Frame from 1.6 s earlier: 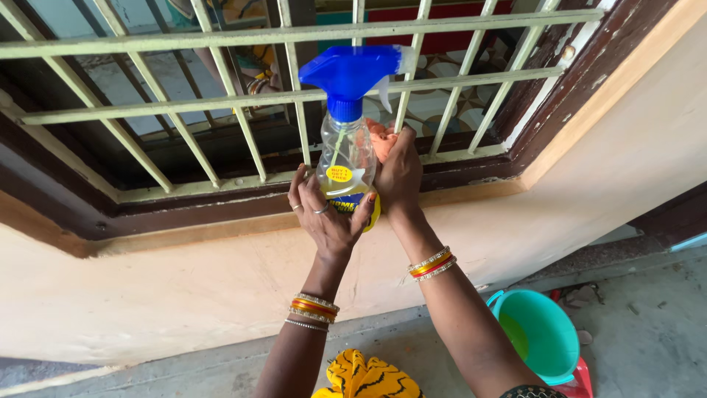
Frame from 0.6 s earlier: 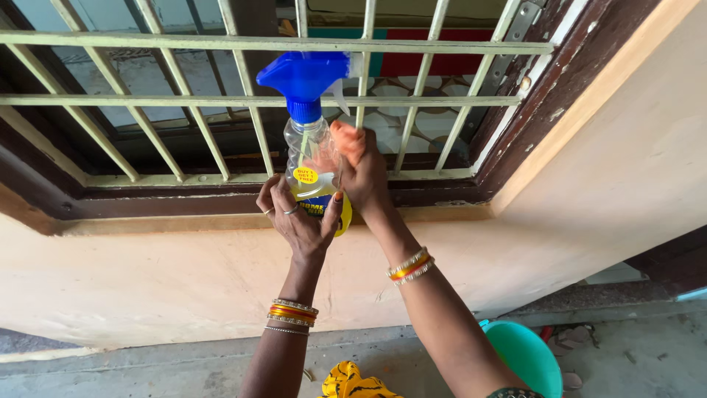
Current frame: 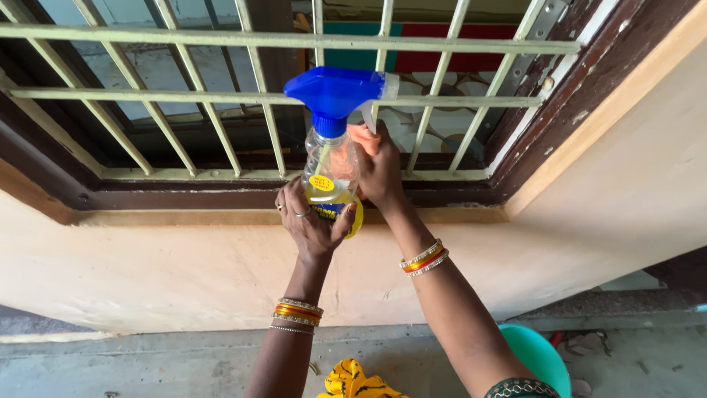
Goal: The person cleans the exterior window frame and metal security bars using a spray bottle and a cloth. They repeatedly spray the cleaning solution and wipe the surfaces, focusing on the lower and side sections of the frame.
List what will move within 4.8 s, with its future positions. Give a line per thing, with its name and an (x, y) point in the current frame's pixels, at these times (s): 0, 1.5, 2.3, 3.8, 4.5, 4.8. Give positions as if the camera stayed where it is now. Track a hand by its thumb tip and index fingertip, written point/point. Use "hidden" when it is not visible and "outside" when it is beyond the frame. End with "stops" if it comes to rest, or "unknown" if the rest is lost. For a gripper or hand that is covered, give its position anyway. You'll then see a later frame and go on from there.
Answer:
clear spray bottle with blue trigger head: (330, 155) (403, 157) (396, 157) (381, 148) stops
orange cleaning cloth: (360, 146) (435, 163) (425, 159) (437, 166) (419, 145) (434, 169)
left hand: (357, 205)/(305, 176) (425, 210)/(375, 179) (424, 211)/(372, 182) (410, 200)/(360, 173) stops
right hand: (354, 139)/(356, 124) (429, 129)/(424, 124) (414, 137)/(413, 145) (423, 202)/(430, 164) (411, 172)/(418, 152) (421, 199)/(425, 174)

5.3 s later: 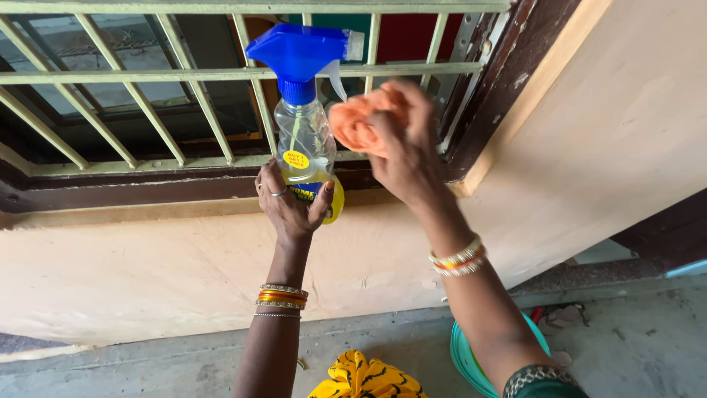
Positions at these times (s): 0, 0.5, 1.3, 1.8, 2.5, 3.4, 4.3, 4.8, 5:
clear spray bottle with blue trigger head: (302, 127) (303, 128) (304, 131) (309, 132) (313, 131) (316, 132) (312, 132) (314, 124) (323, 118)
orange cleaning cloth: (365, 122) (352, 123) (365, 144) (364, 109) (359, 140) (358, 114) (360, 108) (376, 171) (427, 123)
left hand: (334, 183)/(280, 157) (335, 184)/(281, 156) (335, 187)/(280, 158) (339, 187)/(285, 158) (342, 185)/(286, 159) (344, 188)/(291, 159) (343, 187)/(289, 157) (342, 181)/(287, 156) (350, 177)/(299, 152)
right hand: (367, 138)/(374, 123) (346, 153)/(341, 106) (347, 170)/(348, 142) (355, 125)/(387, 91) (342, 156)/(345, 123) (362, 128)/(366, 99) (347, 109)/(352, 84) (376, 186)/(376, 163) (419, 136)/(441, 118)

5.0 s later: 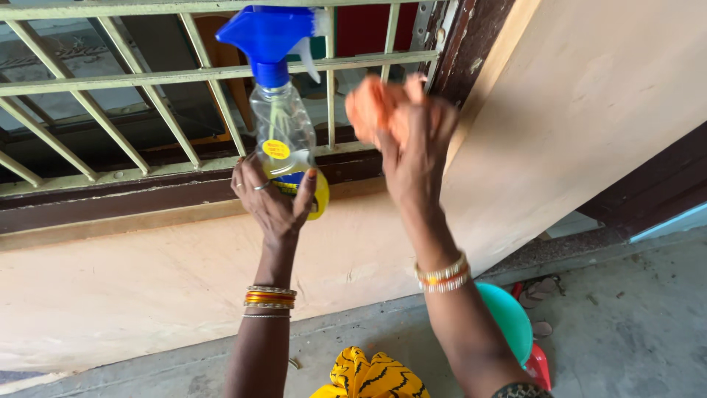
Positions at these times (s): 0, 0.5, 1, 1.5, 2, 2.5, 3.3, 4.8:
clear spray bottle with blue trigger head: (279, 114) (326, 114) (340, 128) (332, 127) (337, 121) (345, 115) (380, 167) (405, 176)
orange cleaning cloth: (381, 111) (362, 112) (368, 117) (381, 97) (429, 117) (424, 145) (452, 124) (450, 140)
left hand: (314, 171)/(260, 151) (358, 165)/(307, 144) (368, 175)/(314, 145) (364, 176)/(313, 155) (375, 175)/(322, 139) (364, 149)/(342, 117) (389, 187)/(394, 146) (446, 158)/(428, 119)
right hand: (376, 124)/(394, 105) (367, 115)/(365, 100) (355, 138)/(354, 109) (384, 123)/(393, 97) (430, 132)/(452, 111) (418, 152)/(429, 130) (443, 147)/(459, 125) (430, 165)/(432, 145)

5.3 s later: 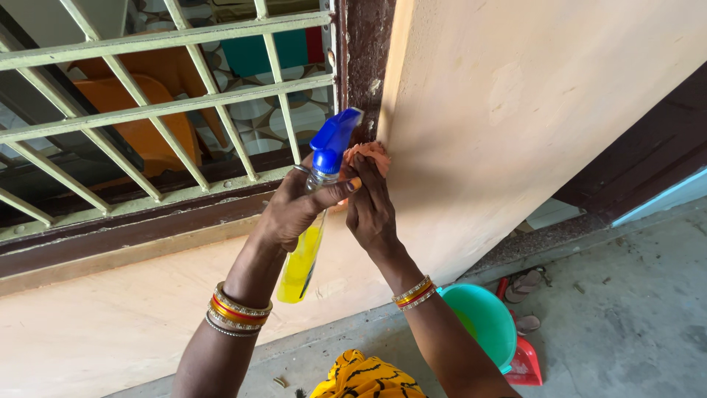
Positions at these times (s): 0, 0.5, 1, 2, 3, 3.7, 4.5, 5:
clear spray bottle with blue trigger head: (314, 205) (314, 204) (282, 203) (224, 161) (256, 205) (202, 174) (199, 167) (172, 177)
orange cleaning cloth: (367, 158) (367, 157) (345, 131) (345, 124) (354, 165) (338, 187) (290, 195) (256, 202)
left hand: (353, 189)/(346, 152) (359, 190)/(345, 152) (293, 189)/(257, 141) (238, 180)/(210, 119) (282, 223)/(230, 211) (222, 201)/(179, 193) (217, 203)/(178, 189) (186, 211)/(165, 210)
right hand: (352, 185)/(347, 165) (350, 186)/(347, 166) (344, 147)/(359, 119) (344, 146)/(362, 108) (347, 182)/(349, 160) (343, 204)/(340, 190) (282, 203)/(280, 198) (244, 207)/(240, 191)

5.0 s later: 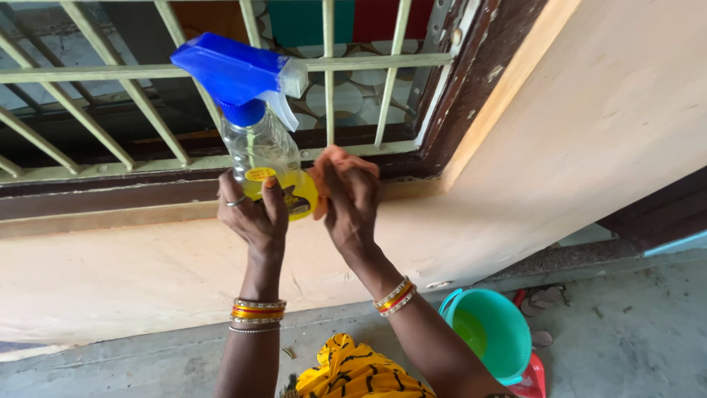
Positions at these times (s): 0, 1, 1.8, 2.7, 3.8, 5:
clear spray bottle with blue trigger head: (257, 137) (168, 146) (179, 146) (181, 147) (90, 142) (101, 137)
orange cleaning cloth: (337, 174) (298, 171) (250, 176) (283, 177) (225, 179) (204, 177)
left hand: (269, 173)/(244, 170) (183, 187)/(146, 169) (198, 195)/(161, 173) (201, 197)/(155, 175) (108, 193)/(82, 175) (118, 188)/(78, 171)
right hand: (321, 177)/(325, 160) (289, 174)/(296, 159) (239, 179)/(250, 167) (282, 174)/(282, 175) (221, 170)/(227, 167) (189, 195)/(198, 168)

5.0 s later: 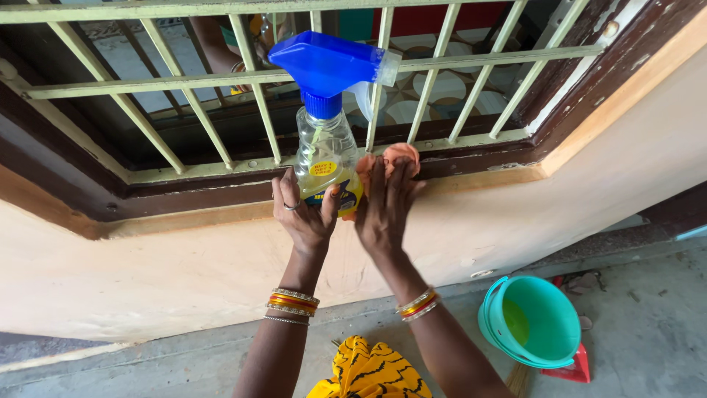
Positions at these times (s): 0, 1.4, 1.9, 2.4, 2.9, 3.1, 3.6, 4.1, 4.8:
clear spray bottle with blue trigger head: (325, 133) (239, 146) (228, 137) (233, 133) (235, 134) (220, 123) (182, 134) (190, 134) (195, 135)
orange cleaning cloth: (386, 169) (352, 174) (334, 165) (317, 164) (312, 163) (326, 166) (301, 160) (294, 163) (316, 161)
left hand: (338, 180)/(300, 165) (260, 193)/(223, 181) (249, 187)/(213, 171) (251, 185)/(208, 165) (251, 185)/(210, 168) (233, 178)/(197, 166) (198, 181)/(167, 163) (207, 183)/(171, 165) (207, 183)/(174, 165)
right hand: (365, 187)/(385, 161) (323, 195)/(349, 163) (313, 166)/(327, 153) (298, 164)/(308, 162) (306, 170)/(310, 159) (322, 160)/(327, 152) (297, 161)/(296, 142) (286, 172)/(302, 146) (300, 166)/(321, 140)

